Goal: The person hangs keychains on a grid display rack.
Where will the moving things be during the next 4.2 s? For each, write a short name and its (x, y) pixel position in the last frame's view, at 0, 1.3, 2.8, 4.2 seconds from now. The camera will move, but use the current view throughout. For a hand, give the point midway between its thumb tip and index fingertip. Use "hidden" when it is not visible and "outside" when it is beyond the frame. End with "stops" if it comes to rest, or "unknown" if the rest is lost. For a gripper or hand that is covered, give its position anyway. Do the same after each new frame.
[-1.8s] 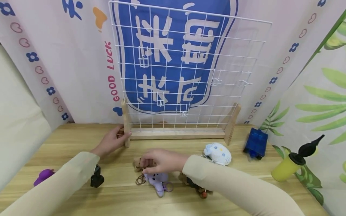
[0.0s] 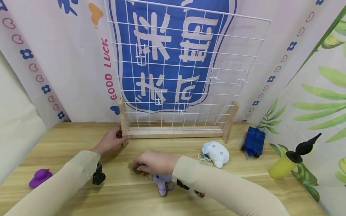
brown capybara plush keychain: (137, 167) (141, 111) (138, 77) (142, 80)
right hand: (131, 169) (140, 93) (140, 59) (146, 81)

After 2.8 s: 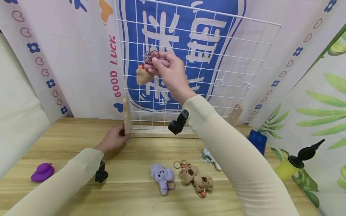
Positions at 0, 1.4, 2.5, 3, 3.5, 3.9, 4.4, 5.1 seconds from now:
purple plush keychain: (162, 176) (162, 176) (162, 176) (159, 176) (157, 174) (157, 174) (156, 175) (160, 170)
right hand: (148, 58) (153, 80) (166, 177) (164, 185) (163, 183) (165, 180) (166, 178) (167, 158)

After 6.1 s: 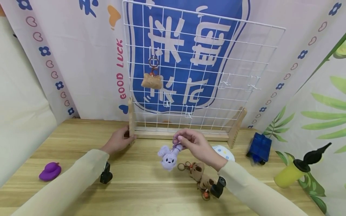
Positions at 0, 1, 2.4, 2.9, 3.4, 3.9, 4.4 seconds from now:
purple plush keychain: (169, 158) (164, 136) (163, 120) (163, 123) (163, 122) (165, 121) (166, 122)
right hand: (171, 138) (164, 119) (165, 104) (165, 105) (165, 106) (166, 110) (169, 125)

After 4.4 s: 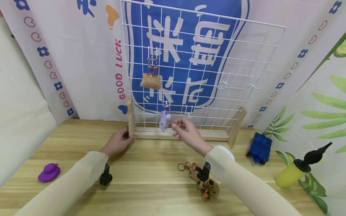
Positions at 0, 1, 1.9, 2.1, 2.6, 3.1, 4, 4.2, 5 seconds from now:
brown capybara plush keychain: (195, 172) (195, 172) (196, 178) (196, 177) (195, 177) (194, 175) (187, 168) (182, 162) (188, 142)
right hand: (168, 125) (175, 165) (177, 166) (177, 166) (178, 166) (180, 159) (183, 150) (183, 146) (189, 125)

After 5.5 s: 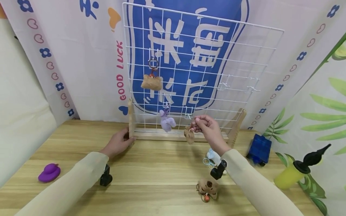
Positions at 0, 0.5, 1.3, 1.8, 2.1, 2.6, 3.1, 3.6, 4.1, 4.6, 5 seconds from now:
brown capybara plush keychain: (208, 188) (208, 188) (208, 188) (208, 188) (208, 188) (208, 188) (208, 188) (211, 191) (213, 191) (215, 194) (222, 202)
right hand: (190, 120) (189, 120) (188, 122) (191, 124) (193, 132) (194, 165) (197, 186) (200, 196) (201, 197) (204, 198) (205, 198)

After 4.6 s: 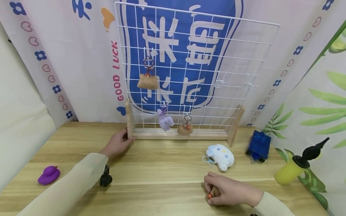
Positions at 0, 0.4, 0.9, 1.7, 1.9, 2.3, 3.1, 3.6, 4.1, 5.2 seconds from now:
brown capybara plush keychain: (215, 192) (221, 199) (221, 199) (214, 196) (210, 191) (208, 186) (211, 160) (213, 143) (216, 123) (214, 103)
right hand: (203, 196) (204, 196) (203, 193) (204, 180) (205, 177) (206, 173) (212, 148) (215, 125) (220, 105) (219, 86)

